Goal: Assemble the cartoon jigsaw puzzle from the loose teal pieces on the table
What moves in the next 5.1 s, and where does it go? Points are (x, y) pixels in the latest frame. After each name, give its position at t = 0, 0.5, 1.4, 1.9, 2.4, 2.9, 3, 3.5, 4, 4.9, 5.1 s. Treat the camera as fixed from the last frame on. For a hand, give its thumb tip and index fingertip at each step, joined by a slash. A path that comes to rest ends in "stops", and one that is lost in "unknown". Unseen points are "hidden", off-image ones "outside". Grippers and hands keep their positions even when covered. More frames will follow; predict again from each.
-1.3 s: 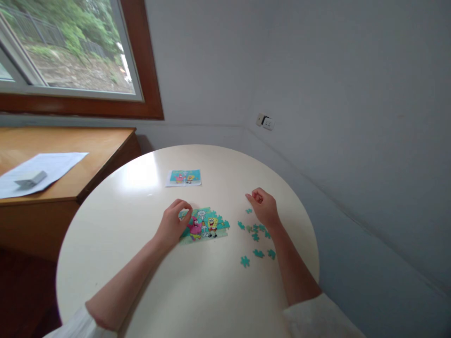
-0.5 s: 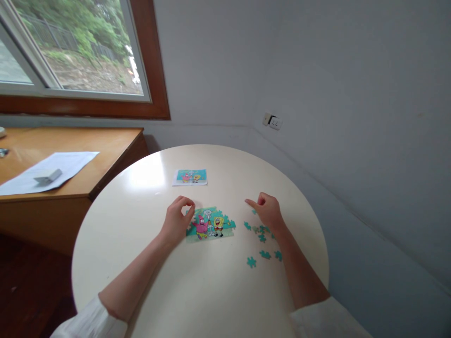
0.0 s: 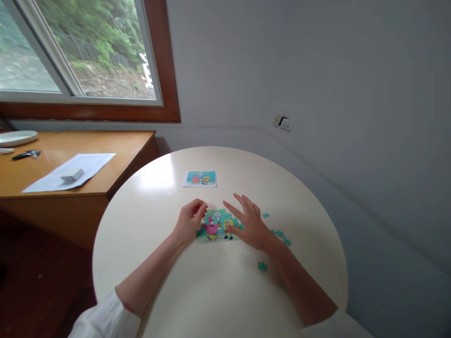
left hand: (207, 205)/(206, 212) (210, 210)/(205, 220) (210, 209)/(201, 225) (212, 211)/(203, 226) (209, 208)/(199, 223) (196, 199)/(186, 213) stops
right hand: (226, 225)/(225, 203) (214, 240)/(209, 215) (210, 242)/(205, 219) (210, 240)/(205, 221) (214, 230)/(210, 219) (247, 204)/(248, 207) (249, 203)/(249, 205) (254, 206)/(257, 209) (254, 204)/(255, 209) (267, 194)/(263, 185) (271, 193)/(269, 183)

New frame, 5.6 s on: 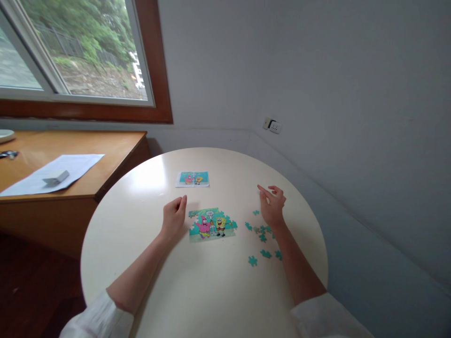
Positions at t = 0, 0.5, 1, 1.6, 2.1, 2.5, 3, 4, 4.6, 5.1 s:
teal jigsaw piece: (269, 229) (269, 229) (269, 229) (269, 229) (269, 229) (269, 229) (269, 229) (268, 230) (270, 232) (233, 210)
left hand: (186, 197)/(178, 211) (186, 197)/(178, 211) (185, 197)/(177, 211) (183, 197)/(176, 210) (178, 196)/(175, 208) (176, 195)/(173, 209) (176, 197)/(173, 209) (173, 203)/(170, 217) stops
right hand: (261, 192)/(257, 191) (253, 209)/(260, 211) (253, 210)/(255, 209) (254, 211)/(252, 208) (254, 209)/(254, 205) (270, 222)/(266, 221) (266, 229)/(264, 224) (267, 231)/(267, 229) (270, 233)/(268, 229) (233, 212)/(231, 209)

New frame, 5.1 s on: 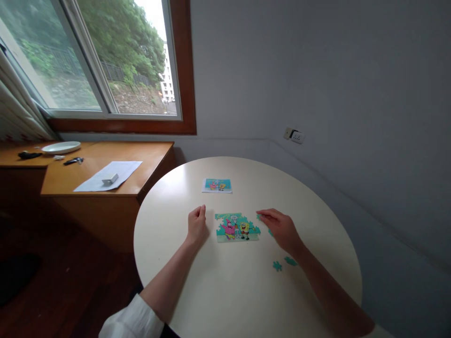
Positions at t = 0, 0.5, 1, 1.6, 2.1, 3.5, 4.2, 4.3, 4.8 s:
teal jigsaw piece: (259, 215) (236, 214) (234, 216) (231, 218) (229, 220) (216, 215) stops
left hand: (205, 205)/(201, 218) (221, 213)/(220, 220) (217, 212)/(218, 212) (220, 216)/(220, 215) (228, 222)/(228, 220) (219, 214)/(214, 216) (217, 214)/(214, 214) (217, 214)/(213, 214) (218, 212)/(211, 218)
right hand: (259, 217)/(257, 215) (236, 215)/(239, 215) (235, 216)/(234, 212) (233, 218)/(232, 216) (231, 221)/(232, 220) (230, 221)/(230, 221) stops

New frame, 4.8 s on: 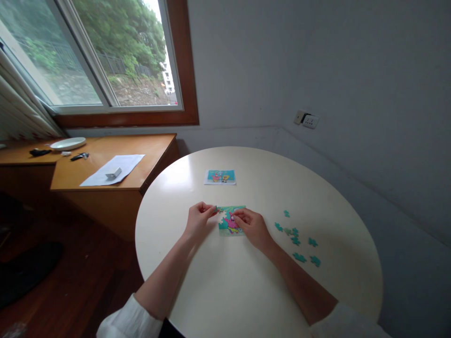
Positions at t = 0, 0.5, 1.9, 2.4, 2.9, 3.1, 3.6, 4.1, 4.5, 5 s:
teal jigsaw piece: (216, 208) (214, 206) (247, 200) (249, 205) (255, 204) (253, 205) (250, 208) stops
left hand: (218, 206)/(212, 211) (215, 204)/(210, 210) (245, 200)/(239, 202) (245, 206)/(241, 208) (251, 228)/(248, 213) (252, 232)/(248, 215) (253, 235)/(248, 218) (253, 235)/(248, 217) (253, 235)/(248, 217) (252, 231)/(248, 215)
right hand: (232, 217)/(231, 216) (233, 218)/(231, 217) (250, 201)/(247, 197) (244, 206)/(242, 203) (253, 203)/(251, 203) (252, 204)/(249, 203) (250, 207)/(247, 207) stops

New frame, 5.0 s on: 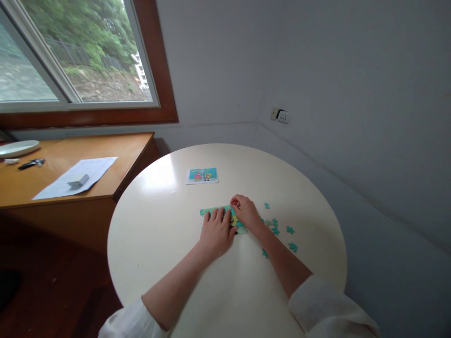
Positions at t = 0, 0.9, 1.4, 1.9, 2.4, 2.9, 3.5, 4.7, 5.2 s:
left hand: (235, 227)/(231, 212) (235, 223)/(231, 209) (237, 222)/(232, 207) (238, 222)/(232, 207) (235, 221)/(227, 204) (224, 212)/(218, 200) (186, 191)/(188, 188) (174, 195)/(172, 195) (174, 195)/(171, 195)
right hand: (233, 205)/(231, 205) (235, 206)/(231, 207) (244, 197)/(238, 196) (249, 195)/(243, 194) (250, 195)/(245, 193) (263, 194)/(258, 193) (272, 195)/(272, 197) (262, 196)/(269, 200) (259, 195)/(267, 201)

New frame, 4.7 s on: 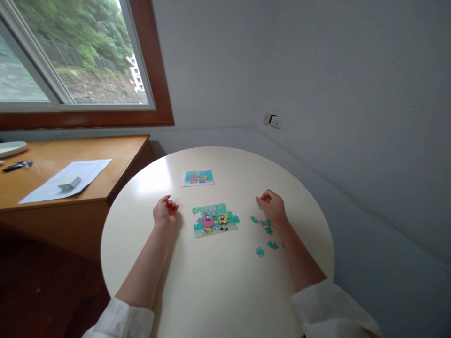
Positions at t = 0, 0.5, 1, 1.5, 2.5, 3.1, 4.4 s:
right hand: (256, 197)/(263, 201) (253, 196)/(261, 202) (251, 196)/(263, 203) (251, 195)/(264, 204) (264, 184)/(266, 198) (270, 183)/(272, 199) (269, 183)/(274, 201)

